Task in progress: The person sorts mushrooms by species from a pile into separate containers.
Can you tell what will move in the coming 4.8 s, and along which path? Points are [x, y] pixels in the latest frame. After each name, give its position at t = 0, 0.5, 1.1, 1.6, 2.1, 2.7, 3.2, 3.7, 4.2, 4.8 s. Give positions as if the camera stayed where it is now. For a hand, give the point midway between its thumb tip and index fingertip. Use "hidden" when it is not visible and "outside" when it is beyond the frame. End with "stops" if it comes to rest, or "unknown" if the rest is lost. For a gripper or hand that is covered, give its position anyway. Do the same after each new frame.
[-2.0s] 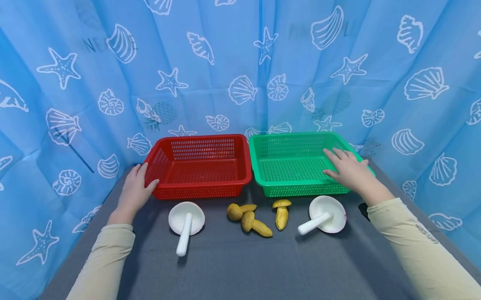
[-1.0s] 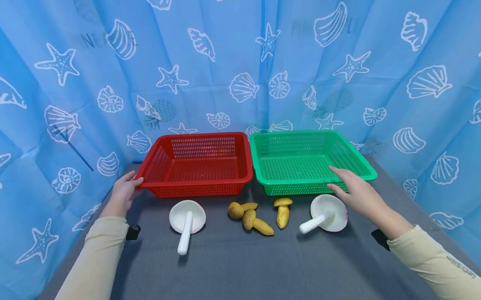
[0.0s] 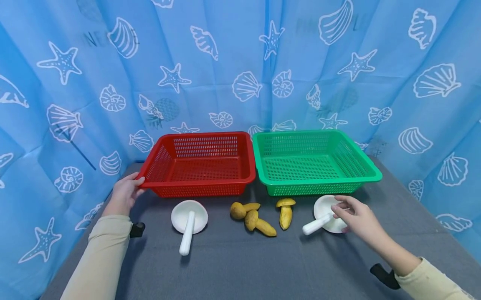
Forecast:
white mushroom with red-topped cap: [328, 217] [328, 217] [328, 215] [329, 215] [331, 216] [333, 207] [327, 192] [316, 178] [307, 170] [298, 161]
right hand: [338, 202] [339, 214] [330, 222] [328, 222] [333, 224] [334, 216] [327, 198] [317, 184] [309, 175] [299, 166]

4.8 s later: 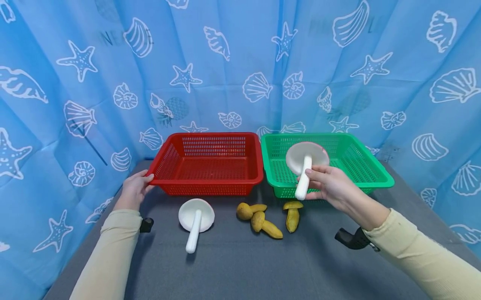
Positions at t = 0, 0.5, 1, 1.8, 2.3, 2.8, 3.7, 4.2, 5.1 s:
white mushroom with red-topped cap: [307, 163] [297, 158] [284, 155] [270, 151] [261, 149] [252, 148] [242, 150] [237, 143] [231, 139]
right hand: [309, 169] [300, 164] [287, 160] [275, 154] [267, 151] [256, 150] [246, 153] [241, 146] [236, 140]

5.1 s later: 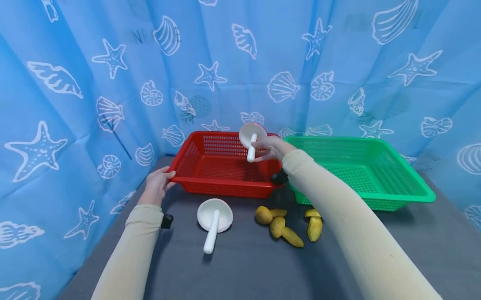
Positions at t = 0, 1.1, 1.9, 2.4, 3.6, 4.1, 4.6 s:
white mushroom with red-topped cap: [253, 139] [241, 153] [245, 159] [250, 159] [255, 163] stops
right hand: [258, 141] [248, 156] [251, 164] [256, 161] [271, 148] [275, 156] [270, 176]

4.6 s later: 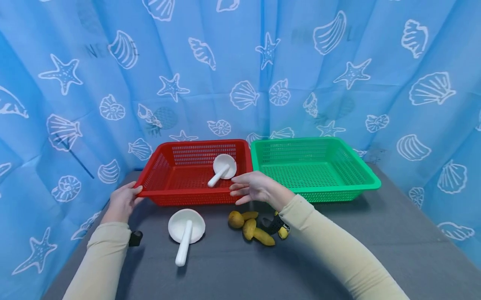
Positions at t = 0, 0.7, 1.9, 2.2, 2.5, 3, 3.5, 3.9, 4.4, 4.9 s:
white mushroom with red-topped cap: [186, 232] [186, 232] [186, 232] [187, 230] [186, 231] [188, 232] [191, 228] [193, 219] [200, 201] [207, 183]
right hand: [237, 179] [223, 202] [194, 231] [190, 237] [188, 239] [190, 238] [196, 233] [199, 225] [206, 207] [213, 187]

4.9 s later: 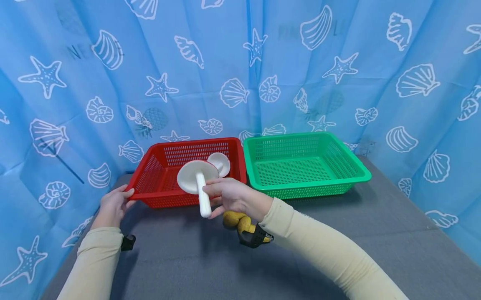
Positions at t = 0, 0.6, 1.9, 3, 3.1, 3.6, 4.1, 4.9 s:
white mushroom with red-topped cap: [200, 182] [204, 167] [206, 152] [210, 146] [210, 148] [205, 157] [198, 173] [209, 179]
right hand: [205, 187] [211, 170] [214, 155] [217, 150] [217, 152] [213, 160] [207, 167] [225, 156]

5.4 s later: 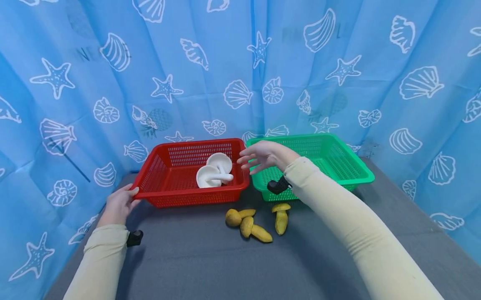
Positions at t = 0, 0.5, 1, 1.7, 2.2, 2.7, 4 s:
left hand: [140, 184] [129, 187] [129, 200] [148, 206] [168, 207] [178, 207] [211, 215]
right hand: [245, 154] [270, 160] [304, 162] [348, 161] [371, 163] [378, 164] [391, 164]

